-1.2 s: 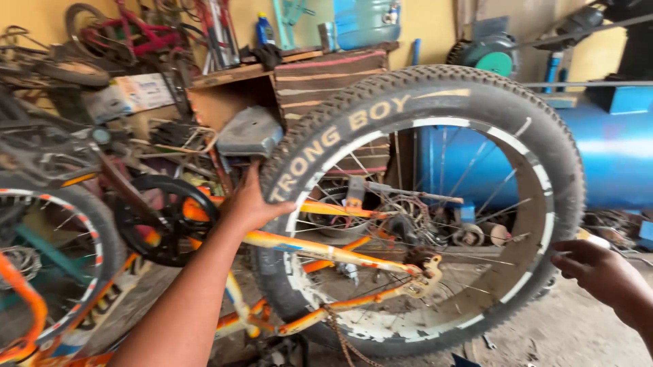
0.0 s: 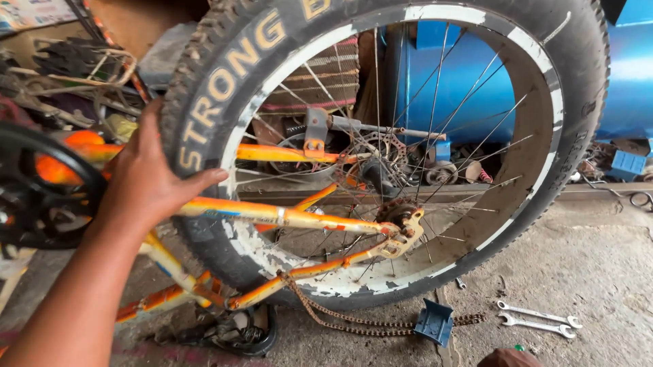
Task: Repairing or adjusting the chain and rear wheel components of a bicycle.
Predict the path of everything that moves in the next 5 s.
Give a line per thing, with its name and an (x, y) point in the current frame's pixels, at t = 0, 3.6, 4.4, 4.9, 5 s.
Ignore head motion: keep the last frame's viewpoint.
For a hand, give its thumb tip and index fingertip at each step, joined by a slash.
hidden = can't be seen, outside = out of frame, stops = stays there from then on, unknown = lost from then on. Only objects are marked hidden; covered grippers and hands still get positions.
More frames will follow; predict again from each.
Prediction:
fat-tire rear wheel of orange bicycle: (388, 148) (438, 106) (499, 64) (536, 97) (550, 124)
teal rectangular oil tin: hidden hidden (437, 188) (414, 267) (418, 271)
small thin oil brush: hidden hidden (444, 183) (428, 262) (431, 267)
left hand: (226, 180)/(156, 102) (357, 73)/(365, 132) (590, 58)/outside (599, 102)/(623, 28) (598, 115)/(622, 46)

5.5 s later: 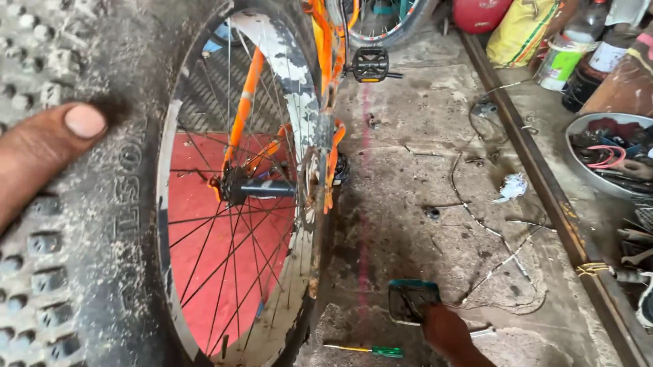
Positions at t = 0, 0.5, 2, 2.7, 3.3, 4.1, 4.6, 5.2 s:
fat-tire rear wheel of orange bicycle: (204, 183) (122, 159) (18, 185) (67, 182) (86, 206) (180, 171) (236, 154) (252, 133)
small thin oil brush: (411, 306) (465, 235) (394, 19) (378, 164) (347, 111) (350, 164) (374, 165) (362, 99)
left hand: (165, 172)/(67, 56) (62, 101)/outside outside outside (1, 7)/outside outside (84, 27)/outside (87, 34)/outside
right hand: (423, 319)/(423, 311) (468, 258)/(464, 243) (408, 63)/(386, 51) (389, 176)/(371, 145) (386, 133)/(356, 113) (376, 185)/(371, 166) (376, 189)/(372, 173) (366, 134)/(364, 110)

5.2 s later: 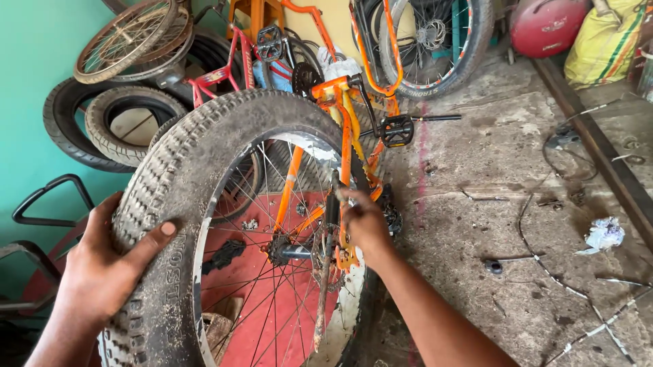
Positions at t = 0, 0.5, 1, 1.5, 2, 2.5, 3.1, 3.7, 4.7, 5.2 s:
fat-tire rear wheel of orange bicycle: (250, 245) (247, 240) (248, 236) (249, 233) (248, 245) (223, 272) (205, 304) (199, 310) (213, 296) (225, 290)
small thin oil brush: (342, 194) (341, 202) (337, 199) (342, 219) (343, 212) (339, 276) (330, 305) (332, 330) (421, 302) outside
left hand: (171, 230)/(116, 200) (168, 225)/(115, 197) (160, 228)/(110, 199) (166, 219)/(115, 193) (173, 225)/(127, 197) (173, 239)/(116, 206) (164, 239)/(108, 202) (166, 240)/(108, 203) (169, 241)/(113, 208) (166, 245)/(118, 215)
right hand: (347, 218)/(346, 200) (345, 230)/(341, 203) (339, 225)/(338, 204) (346, 229)/(346, 213) (347, 240)/(345, 216) (362, 277)/(343, 257) (368, 330)/(333, 315) (351, 345)/(328, 330) (439, 322)/(430, 308) outside

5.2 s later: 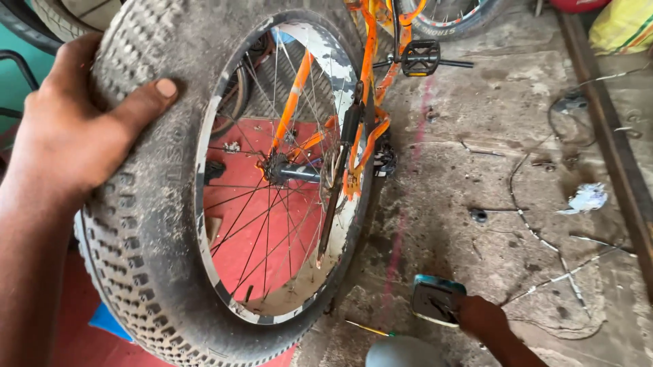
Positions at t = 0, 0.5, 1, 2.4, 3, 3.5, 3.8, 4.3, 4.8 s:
fat-tire rear wheel of orange bicycle: (240, 171) (246, 158) (244, 151) (244, 144) (248, 160) (243, 168) (236, 178) (234, 148) (251, 123)
small thin oil brush: (443, 307) (348, 203) (338, 186) (336, 189) (355, 234) (427, 299) (422, 245) (330, 188) (334, 158)
left hand: (169, 94)/(94, 44) (161, 84)/(80, 36) (158, 86)/(74, 40) (85, 172)/(43, 159) (164, 120)/(94, 68) (159, 118)/(81, 60) (154, 157)/(44, 106) (74, 110)/outside (160, 114)/(44, 17)
right hand: (460, 312)/(455, 305) (355, 234)/(350, 211) (337, 214)/(338, 186) (337, 221)/(338, 192) (371, 254)/(365, 233) (437, 313)/(429, 304) (430, 261)/(422, 250) (335, 206)/(328, 182) (335, 188)/(338, 156)

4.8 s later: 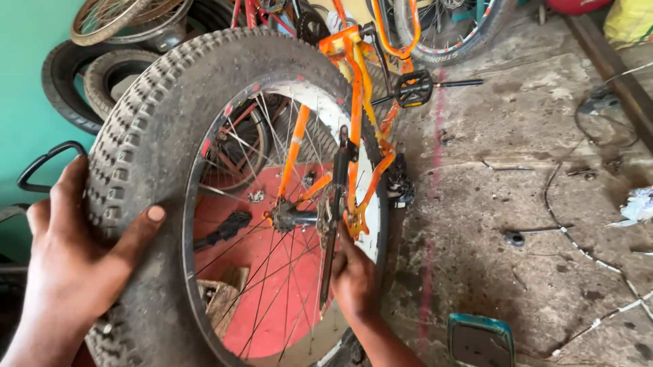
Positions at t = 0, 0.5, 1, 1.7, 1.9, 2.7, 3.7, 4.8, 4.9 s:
fat-tire rear wheel of orange bicycle: (245, 212) (246, 210) (247, 212) (246, 216) (242, 217) (242, 231) stops
small thin oil brush: (340, 224) (338, 224) (343, 229) (342, 231) (352, 263) (348, 259) (341, 249) (345, 242) (344, 254)
left hand: (160, 222)/(70, 163) (162, 215)/(86, 160) (168, 218)/(91, 158) (167, 223)/(86, 166) (165, 222)/(85, 164) (168, 222)/(84, 162) (169, 218)/(90, 158) (169, 221)/(90, 164) (167, 221)/(87, 163)
right hand: (344, 254)/(343, 223) (337, 260)/(341, 232) (342, 263)/(348, 236) (340, 263)/(346, 236) (347, 289)/(354, 264) (345, 284)/(348, 260) (342, 273)/(342, 246) (349, 278)/(349, 246) (350, 283)/(350, 251)

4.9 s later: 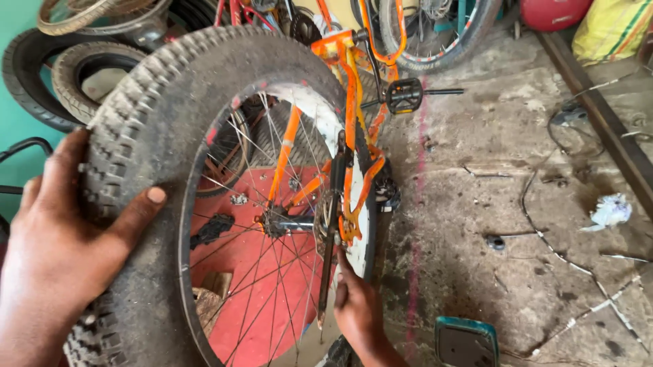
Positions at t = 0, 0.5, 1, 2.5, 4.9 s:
fat-tire rear wheel of orange bicycle: (235, 214) (233, 221) (238, 232) (231, 205) hidden
small thin oil brush: (338, 245) (347, 250) (472, 358) (365, 196) (387, 168)
left hand: (160, 199)/(73, 131) (161, 196)/(83, 132) (165, 193)/(119, 155) (157, 205)/(78, 145) unknown
right hand: (343, 274)/(344, 242) (354, 270)/(356, 251) (477, 345)/(476, 337) (367, 202)/(366, 203) (391, 172)/(386, 170)

